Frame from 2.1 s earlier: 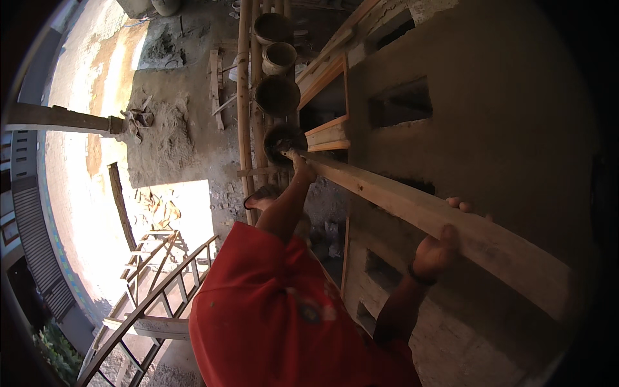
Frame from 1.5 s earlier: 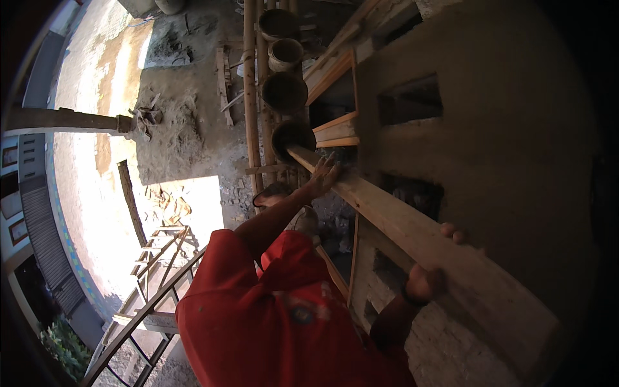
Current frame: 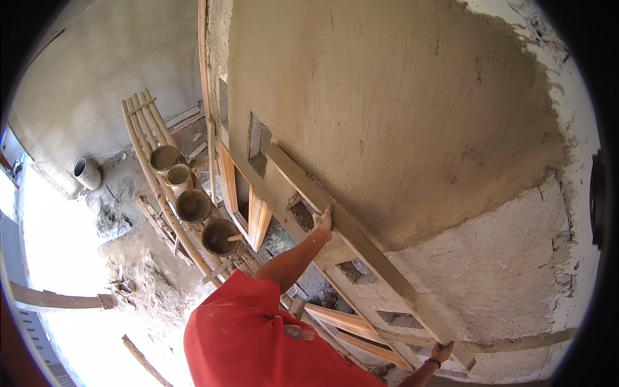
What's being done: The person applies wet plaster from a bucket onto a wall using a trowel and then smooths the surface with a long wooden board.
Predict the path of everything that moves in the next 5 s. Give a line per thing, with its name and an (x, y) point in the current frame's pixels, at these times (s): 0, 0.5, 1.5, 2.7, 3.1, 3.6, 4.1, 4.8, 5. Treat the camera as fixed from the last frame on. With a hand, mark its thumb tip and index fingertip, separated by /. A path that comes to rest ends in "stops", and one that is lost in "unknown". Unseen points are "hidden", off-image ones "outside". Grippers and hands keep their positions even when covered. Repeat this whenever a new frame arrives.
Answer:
long wooden screed board: (363, 247) (372, 229) (432, 156) (449, 159) (392, 189) (327, 143) (331, 163) (328, 167) (329, 152)
left hand: (332, 205)/(326, 211) (345, 190)/(338, 195) (407, 74)/(387, 76) (415, 72)/(394, 73) (300, 76)/(302, 79) (272, 81)/(269, 85) (261, 98)/(266, 100) (256, 88)/(249, 91) (255, 70)/(249, 73)
right hand: (455, 343)/(452, 338) (458, 335)/(454, 332) (472, 319)/(474, 316) (489, 325)/(487, 318) (463, 310)/(463, 303) (421, 260)/(419, 254) (409, 240)/(410, 237) (384, 230)/(384, 228) (395, 224)/(395, 221)

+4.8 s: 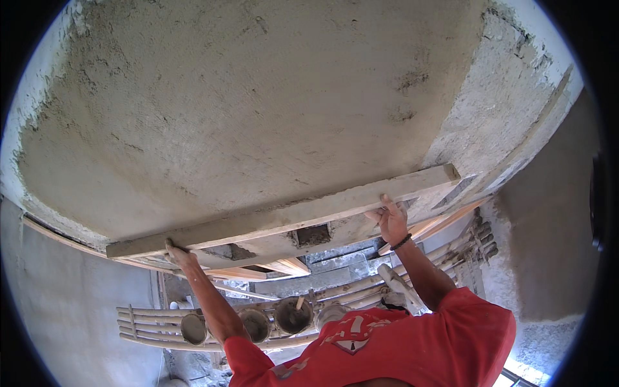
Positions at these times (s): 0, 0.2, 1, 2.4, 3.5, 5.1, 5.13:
long wooden screed board: (290, 215) (277, 211) (291, 217) (290, 221) (271, 188) (300, 152) (298, 148)
left hand: (165, 238)/(164, 243) (146, 233)/(146, 237) (170, 241)/(173, 239) (187, 240)/(187, 239) (136, 219)/(139, 207) (131, 191)/(133, 180) (126, 189)/(128, 179)
right hand: (386, 196)/(382, 193) (392, 188)/(386, 183) (391, 193)/(389, 189) (394, 200)/(394, 194) (426, 155)/(419, 145) (477, 130)/(462, 122) (477, 126)/(462, 118)

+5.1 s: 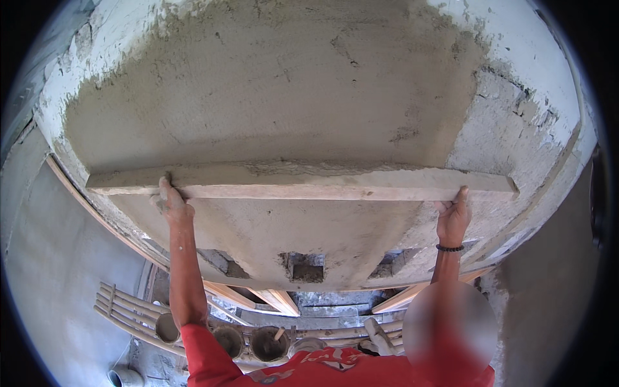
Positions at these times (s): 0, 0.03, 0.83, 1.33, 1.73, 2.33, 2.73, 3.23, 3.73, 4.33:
long wooden screed board: (304, 183) (302, 179) (261, 155) (255, 143) (234, 80) (238, 81) (219, 39) (239, 176) (265, 234) (285, 255)
left hand: (160, 177)/(164, 169) (156, 174)/(160, 167) (143, 152)/(147, 152) (137, 140)/(140, 143) (107, 104)/(105, 114) (110, 102)/(116, 107) (91, 83)/(98, 80) (148, 170)/(153, 171) (201, 230)/(192, 234) (226, 251)/(216, 252)
right hand: (466, 187)/(455, 180) (466, 183)/(454, 176) (470, 165)/(459, 158) (474, 159)/(461, 152) (469, 94)/(452, 91) (489, 98)/(475, 92) (477, 47)/(462, 43) (448, 173)/(437, 167) (418, 230)/(412, 226) (412, 249)/(407, 245)

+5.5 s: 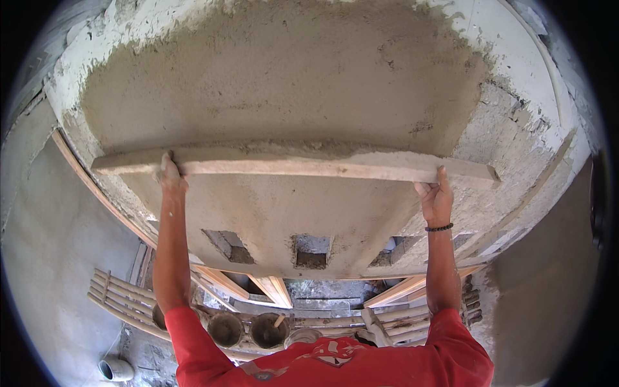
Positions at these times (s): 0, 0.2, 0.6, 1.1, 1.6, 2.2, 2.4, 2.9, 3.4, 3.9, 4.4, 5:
long wooden screed board: (295, 163) (303, 171) (269, 70) (274, 79) (305, 31) (289, 122) (280, 165) (268, 223) (292, 259) (298, 256) (300, 244) (295, 191)
left hand: (172, 151)/(178, 150) (182, 159)/(188, 155) (124, 84)/(130, 84) (132, 87)/(136, 90) (118, 68)/(123, 70) (140, 121)/(144, 120) (165, 149)/(168, 149) (196, 213)/(198, 209) (227, 253)/(219, 254) (237, 251)/(230, 252) (228, 239)/(222, 240) (197, 186)/(199, 183)
right hand: (445, 169)/(433, 164) (453, 179)/(442, 173) (468, 89)/(453, 88) (465, 100)/(450, 97) (483, 57)/(469, 55) (453, 129)/(441, 127) (441, 167)/(433, 163) (398, 228)/(394, 226) (403, 257)/(400, 255) (402, 254)/(398, 253) (405, 242)/(402, 240) (449, 187)/(442, 183)

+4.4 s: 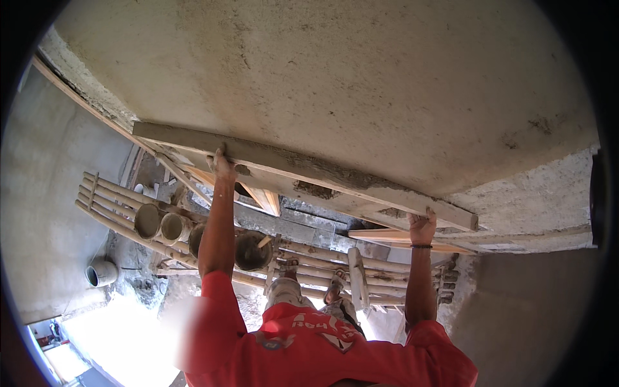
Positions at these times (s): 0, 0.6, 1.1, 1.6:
long wooden screed board: (308, 170) (332, 109) (335, 219) (330, 279)
left hand: (218, 147)/(210, 146) (178, 79)/(182, 75) (215, 188)/(221, 180) (241, 284)/(245, 273)
right hand: (429, 208)/(424, 203) (513, 190)/(506, 179) (476, 250)/(470, 241) (438, 269)/(430, 266)

